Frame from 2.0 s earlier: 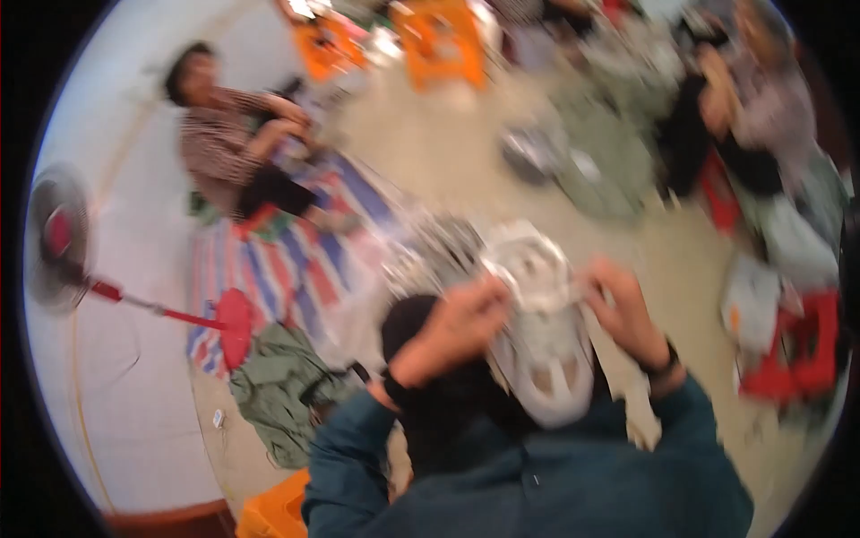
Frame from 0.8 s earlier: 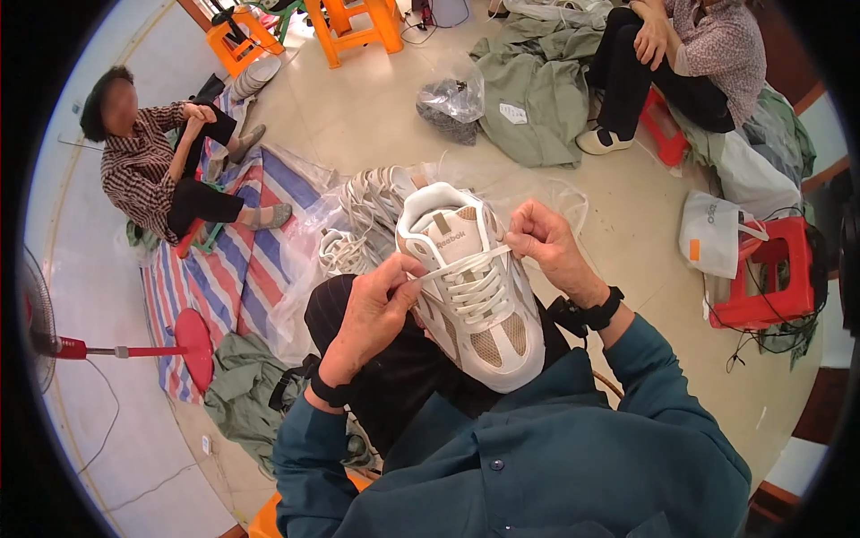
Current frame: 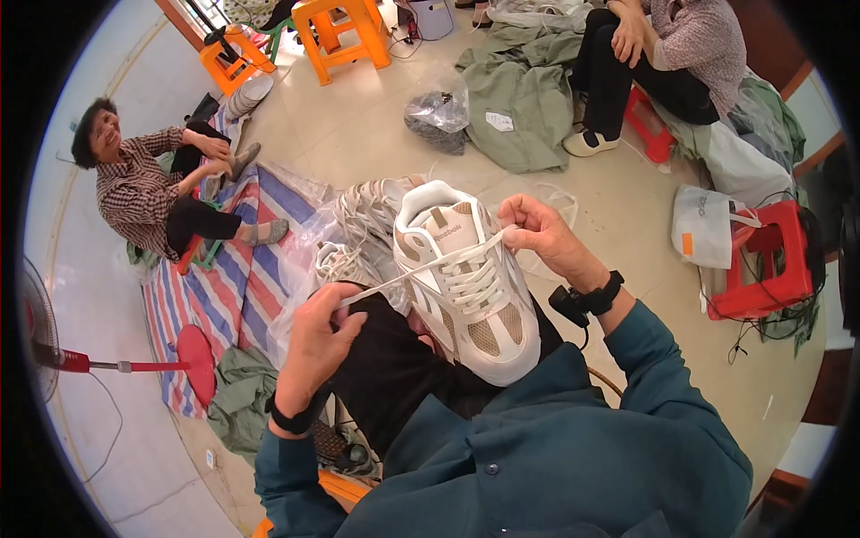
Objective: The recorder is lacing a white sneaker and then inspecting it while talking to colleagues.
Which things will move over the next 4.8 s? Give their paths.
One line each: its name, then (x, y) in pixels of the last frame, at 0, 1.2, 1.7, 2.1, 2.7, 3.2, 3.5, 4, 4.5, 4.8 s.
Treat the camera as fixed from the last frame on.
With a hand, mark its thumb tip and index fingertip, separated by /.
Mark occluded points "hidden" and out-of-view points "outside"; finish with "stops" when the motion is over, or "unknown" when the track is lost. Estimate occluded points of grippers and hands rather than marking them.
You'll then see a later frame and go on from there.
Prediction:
white shoelace: (457, 265) (460, 262) (469, 273) (462, 263) (459, 267) (452, 275) (453, 269) (448, 267) (447, 258) (450, 248)
left hand: (362, 317)/(356, 295) (431, 279)/(431, 264) (454, 270)/(448, 259) (453, 265)/(443, 258) (440, 277)/(435, 270) (404, 292)/(399, 283) (385, 279)/(381, 275) (329, 312)/(326, 298) (265, 362)/(266, 359) (264, 371)/(261, 378)
right hand: (505, 232)/(503, 222) (473, 224)/(473, 218) (484, 236)/(484, 230) (477, 229)/(476, 223) (480, 235)/(474, 223) (480, 261)/(482, 252) (484, 252)/(489, 244) (482, 234)/(484, 230) (535, 217)/(533, 209) (592, 228)/(590, 229)

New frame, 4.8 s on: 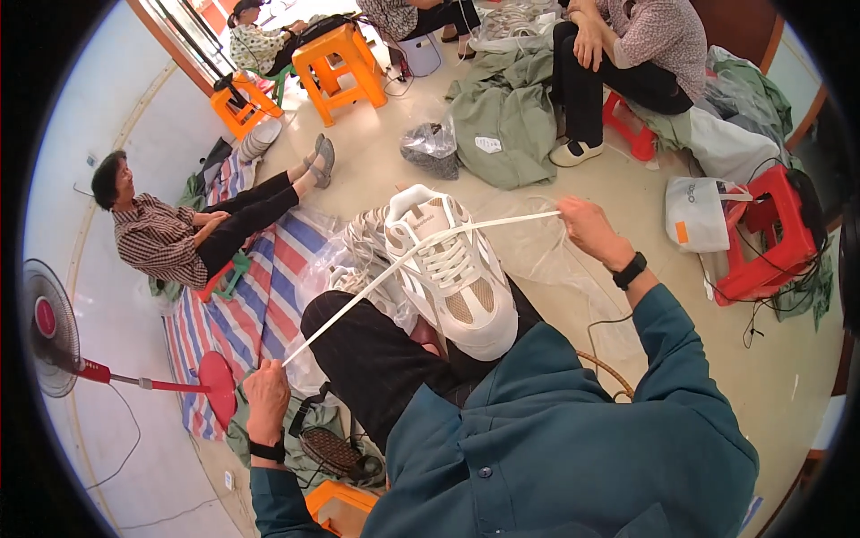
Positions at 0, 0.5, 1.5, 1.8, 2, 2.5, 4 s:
white shoelace: (438, 243) (436, 242) (439, 251) (439, 252) (437, 253) (441, 257) (451, 256)
left hand: (280, 367)/(276, 375) (275, 384)/(275, 386) (367, 260)/(369, 251) (392, 248)/(394, 245) (388, 252)/(389, 248) (401, 261)/(397, 253) (421, 263)/(417, 259)
right hand: (568, 215)/(566, 217) (630, 243)/(629, 245) (472, 215)/(470, 216) (464, 222)/(467, 220) (463, 223)/(464, 221) (466, 229)/(463, 228) (475, 193)/(472, 187)

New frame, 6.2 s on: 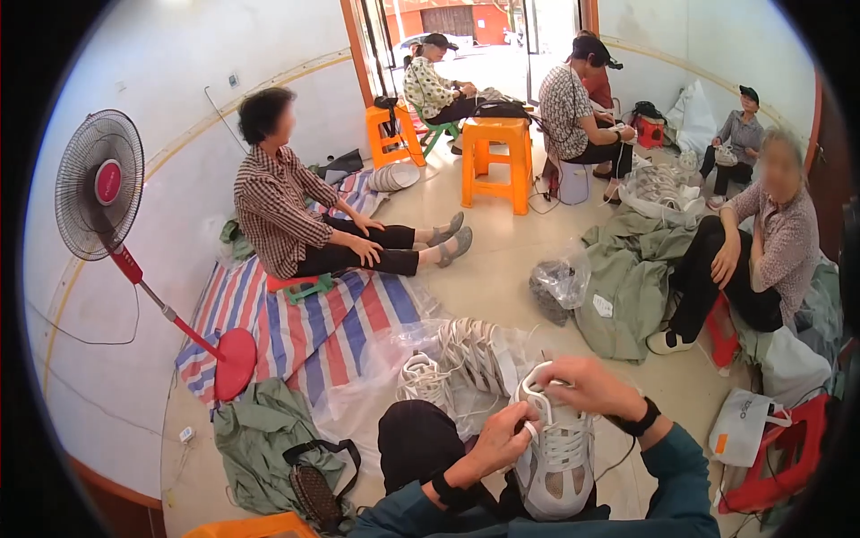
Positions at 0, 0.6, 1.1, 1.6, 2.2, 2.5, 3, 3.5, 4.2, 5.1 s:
white shoelace: (558, 432) (558, 435) (557, 438) (569, 412) (555, 429) (555, 435) (561, 426) stops
left hand: (535, 425)/(531, 421) (537, 426)/(532, 422) (539, 424)/(538, 421) (521, 407)/(519, 415) (525, 423)/(525, 420) (532, 429)/(535, 418) (539, 428)/(542, 416) (543, 436)/(548, 422) (535, 414)/(531, 418) (524, 428)/(521, 437)
right hand: (550, 391)/(546, 383) (559, 427)/(560, 422) (559, 426)/(554, 420) (686, 351)/(683, 339) (572, 417)/(577, 405) (572, 420)/(578, 411) (599, 409)/(598, 411) (602, 390)/(602, 404) (594, 398)/(598, 408) (592, 397)/(579, 406)

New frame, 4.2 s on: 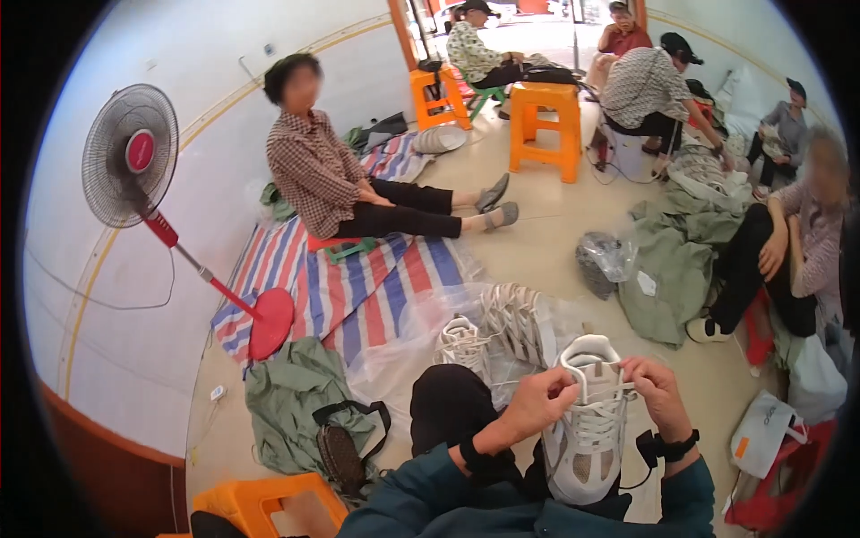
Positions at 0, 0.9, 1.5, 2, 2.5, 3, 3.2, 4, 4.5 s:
white and beige sneaker: (589, 420) (594, 418) (597, 414) (597, 420) (596, 422) (588, 421) (588, 422) (605, 417) (615, 412)
white shoelace: (594, 410) (599, 405) (597, 403) (597, 408) (599, 413) (589, 414) (595, 413) (593, 404) (623, 398)
left hand: (575, 387)/(570, 391) (563, 400)/(558, 410) (575, 361)/(578, 356) (587, 383)/(592, 380) (594, 390)/(598, 384) (593, 390)/(596, 383) (605, 392)/(611, 387) (456, 407)/(451, 404) (366, 340)/(350, 295)
right hand: (636, 378)/(638, 389) (635, 375)/(620, 384) (642, 373)/(644, 369) (616, 402)/(615, 390) (618, 393)/(617, 393) (614, 389)/(615, 390) (629, 391)/(626, 397) (669, 370)/(656, 388) (679, 372)/(670, 388)

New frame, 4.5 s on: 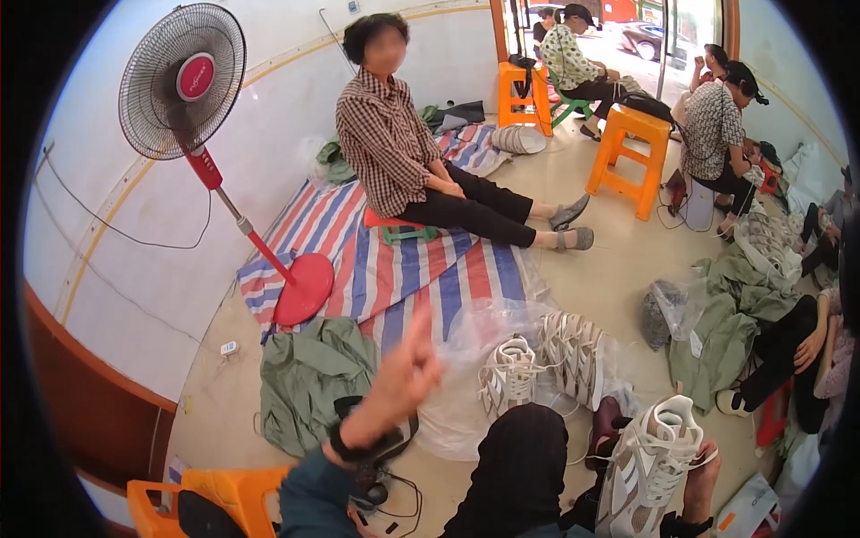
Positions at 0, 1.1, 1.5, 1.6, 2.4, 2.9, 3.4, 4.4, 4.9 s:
left hand: (438, 364)/(427, 308) (542, 280)/(513, 213) (587, 309)/(598, 243) (665, 349)/(696, 280) (680, 284)/(694, 231) (690, 340)/(722, 301) (629, 355)/(656, 318) (533, 161)/(504, 112) (614, 441)/(636, 422)

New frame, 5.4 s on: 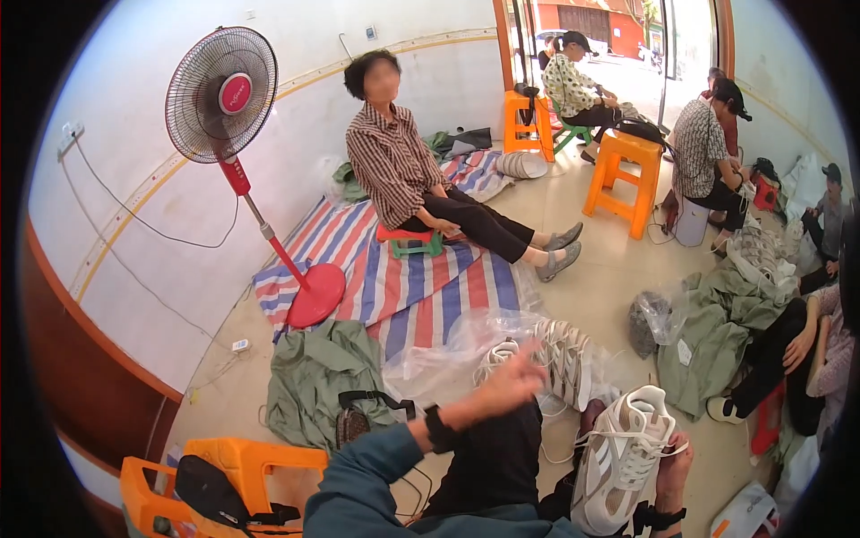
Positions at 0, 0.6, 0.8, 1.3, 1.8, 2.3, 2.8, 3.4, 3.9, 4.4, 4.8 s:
left hand: (537, 387)/(541, 347) (495, 332)/(498, 321) (529, 400)/(540, 387) (531, 422)/(544, 407) (592, 449)/(604, 433) (594, 445)/(596, 438) (594, 448)/(594, 440) (572, 446)/(575, 442) (553, 460)/(553, 463) (536, 459)/(530, 464) (491, 450)/(488, 458)

